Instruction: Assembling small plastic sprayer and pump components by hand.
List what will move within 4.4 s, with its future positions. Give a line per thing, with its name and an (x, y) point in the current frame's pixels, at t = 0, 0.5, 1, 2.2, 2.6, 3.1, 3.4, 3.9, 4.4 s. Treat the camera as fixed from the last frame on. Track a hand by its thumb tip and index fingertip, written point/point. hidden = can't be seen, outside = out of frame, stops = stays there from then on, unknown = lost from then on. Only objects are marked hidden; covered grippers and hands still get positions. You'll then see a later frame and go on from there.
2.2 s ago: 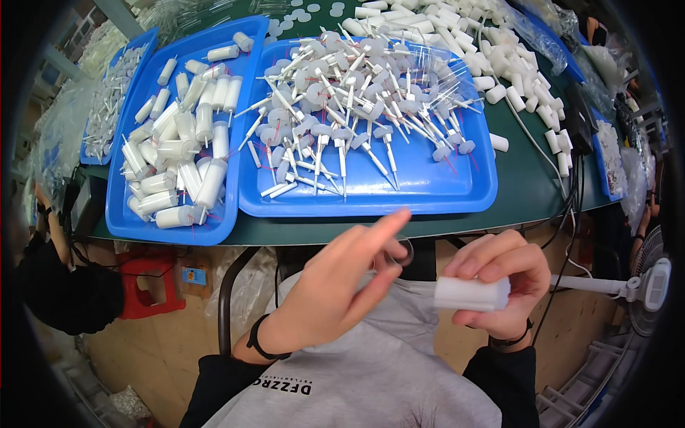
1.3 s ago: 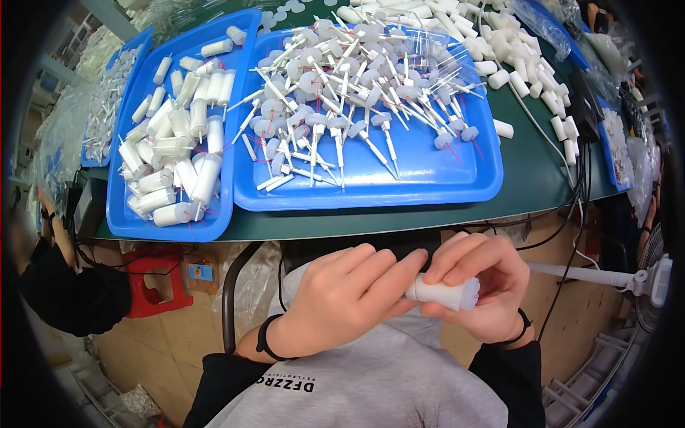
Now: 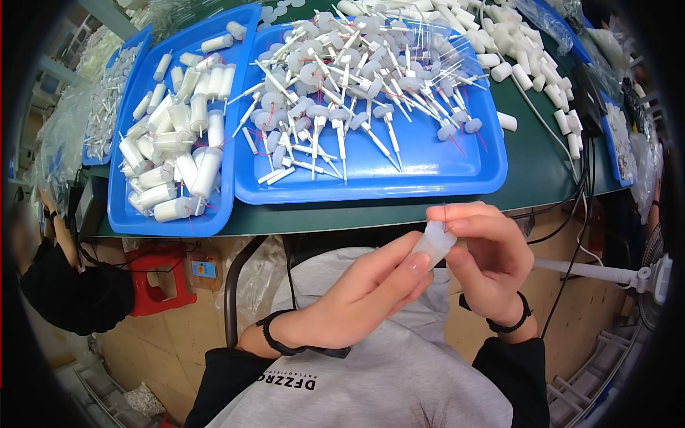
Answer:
white foam cylinder with capped stem: (431, 246) (400, 270) (393, 260) (386, 248) (391, 240) (384, 251) (380, 250) (382, 245) (377, 240)
clear plastic tube: (427, 251) (397, 274) (390, 266) (387, 251) (392, 244) (386, 257) (381, 255) (382, 249) hidden
left hand: (420, 254)/(438, 265) (399, 242)/(428, 251) (388, 255)/(413, 252) (405, 243)/(406, 258) (411, 239)/(418, 256) (381, 251)/(406, 252) (378, 247)/(398, 260) (392, 244)/(406, 254) (383, 233)/(398, 259)
right hand: (440, 251)/(450, 221) (410, 278)/(422, 253) (412, 276)/(416, 243) (378, 261)/(372, 244) (383, 250)/(380, 256) (376, 278)/(371, 255) (371, 279)/(365, 257) (372, 270)/(372, 238) (363, 246)/(358, 251)

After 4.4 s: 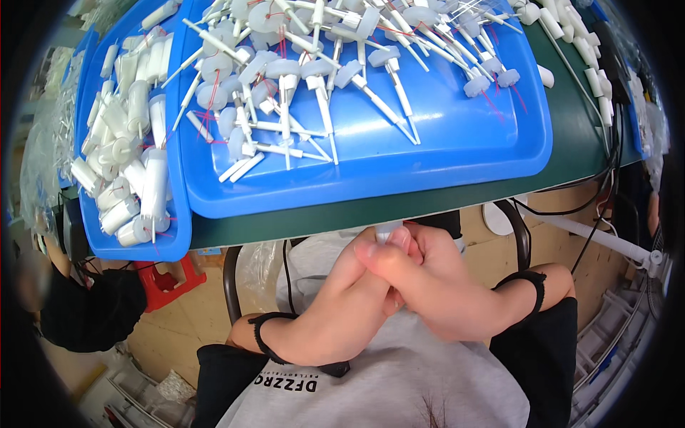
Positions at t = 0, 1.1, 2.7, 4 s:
white foam cylinder with capped stem: (385, 232) (391, 239) (359, 337) (61, 240)
clear plastic tube: hidden (392, 243) (364, 348) (61, 240)
left hand: (392, 226)/(413, 255) (405, 244)/(417, 243) (329, 366)/(431, 289) (55, 264)/(63, 180)
right hand: (368, 248)/(363, 242) (381, 271)/(376, 234) (390, 363)/(435, 315) (428, 258)/(429, 237)

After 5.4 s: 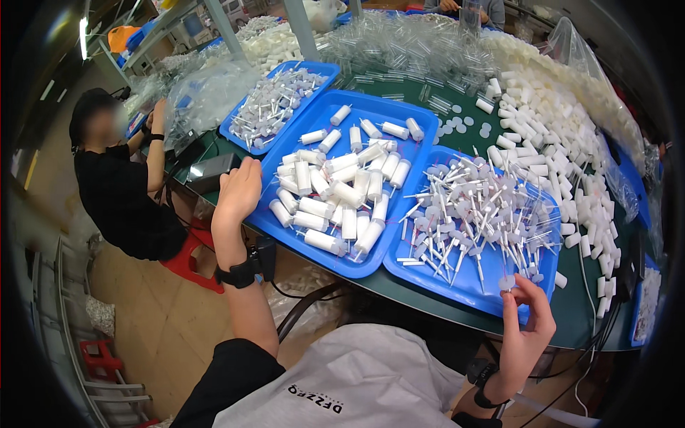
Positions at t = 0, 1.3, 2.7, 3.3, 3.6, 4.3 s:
white stem with grey cap and red wire: (507, 284) (565, 290) (585, 284) (566, 319) (547, 347) (530, 362)
white foam cylinder: hidden hidden hidden hidden (548, 301) (501, 321)
left hand: (258, 163)/(260, 176) (510, 308)/(533, 289) (510, 299)/(522, 278) (512, 298)/(526, 274) (518, 310)/(532, 284) (496, 317)/(508, 306)
right hand: (507, 299)/(519, 280) (572, 285)/(575, 275) (595, 267)/(591, 268) (585, 239)/(585, 243) (549, 347)/(556, 316) (537, 359)/(540, 334)

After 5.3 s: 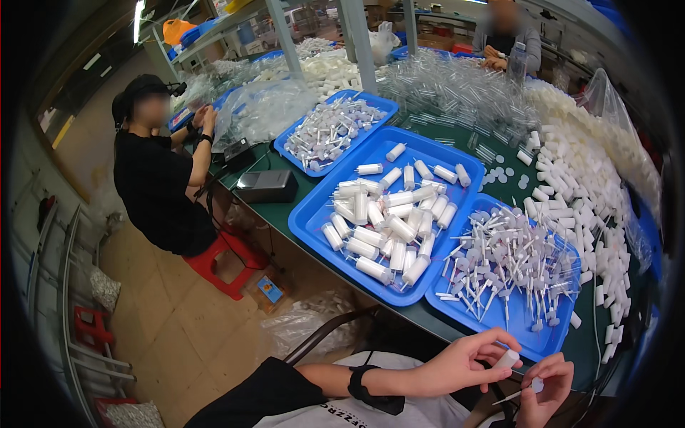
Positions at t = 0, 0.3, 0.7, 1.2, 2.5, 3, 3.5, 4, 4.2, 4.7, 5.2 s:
white stem with grey cap and red wire: (524, 391) (525, 387) (508, 395) (506, 381) (507, 387) (502, 372) (505, 369) (575, 315) (568, 302) (528, 390) (539, 381)
white foam cylinder: (505, 363) (506, 357) (508, 366) (508, 369) (496, 387) (496, 378) (502, 371) (573, 317) (573, 307) (531, 389) (535, 382)
clear plastic tube: hidden hidden hidden hidden hidden hidden hidden hidden hidden (509, 349) (481, 355)
left hand: (506, 369)/(518, 345) (506, 363)/(520, 344) (504, 372)/(517, 352) (507, 372)/(520, 355) (484, 398)/(510, 371) (490, 380)/(503, 349) (486, 378)/(490, 365) (486, 371)/(508, 352) (484, 371)/(501, 361) (498, 359)/(517, 331) (487, 351)/(490, 345)
right hand: (523, 387)/(542, 373) (519, 381)/(530, 364) (512, 389)/(525, 371) (511, 377)/(526, 365) (486, 396)/(512, 372) (504, 378)/(508, 359) (490, 380)/(505, 354) (567, 325)/(578, 309) (564, 313)/(574, 292) (510, 391)/(530, 363) (522, 401)/(535, 372)

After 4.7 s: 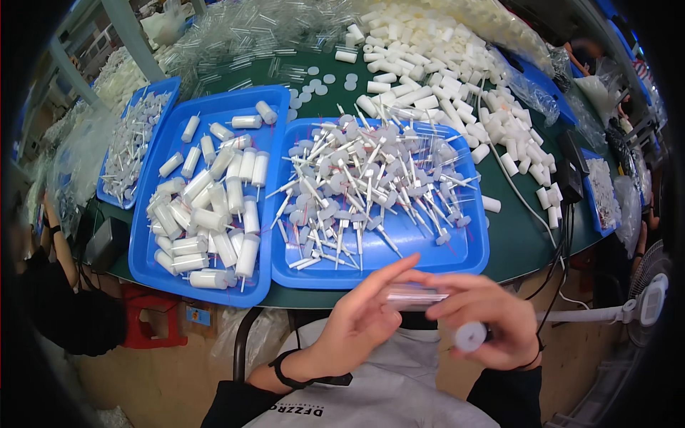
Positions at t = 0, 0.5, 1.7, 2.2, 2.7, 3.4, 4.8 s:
white stem with grey cap and red wire: (470, 337) (480, 315) (441, 308) (431, 327) (441, 322) (424, 316) (395, 323)
white foam cylinder: (473, 334) (475, 318) (432, 310) (422, 329) (437, 328) (419, 323) (394, 330)
clear plastic tube: (415, 296) (382, 317) (406, 316) (406, 333) (433, 333) (418, 326) (394, 332)
left hand: (406, 313)/(415, 264) (386, 309)/(387, 299) (419, 332)/(403, 317) (417, 347)/(405, 326) (422, 343)/(433, 313) (416, 328)/(435, 295) (409, 333)/(413, 330)
right hand: (447, 341)/(451, 308) (470, 349)/(469, 302) (422, 324)/(429, 298) (417, 340)/(418, 316) (435, 347)/(444, 302) (424, 328)/(428, 308) (406, 344)/(399, 314)

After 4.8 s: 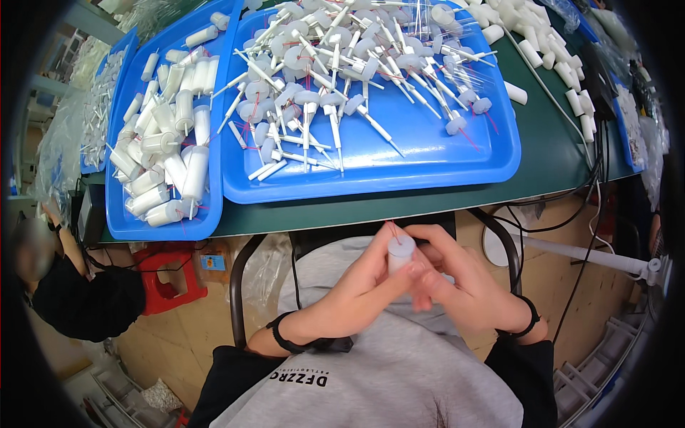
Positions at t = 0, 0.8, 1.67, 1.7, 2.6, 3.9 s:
white stem with grey cap and red wire: (400, 250) (408, 234) (389, 241) (386, 241) (393, 239) (402, 273)
white foam cylinder: (399, 260) (409, 239) (390, 249) (388, 249) hidden (401, 287)
clear plastic tube: (399, 262) (409, 240) (390, 250) (388, 250) hidden (401, 289)
left hand: (418, 265)/(424, 261) (425, 226)/(427, 250) (399, 235)/(407, 256) (401, 238)/(407, 258) (417, 231)/(415, 255) (394, 268)/(436, 279)
right hand: (415, 280)/(406, 238) (397, 254)/(394, 233) (386, 287)/(386, 244) (385, 288)/(385, 244) (384, 264)/(387, 231) (421, 285)/(411, 245)

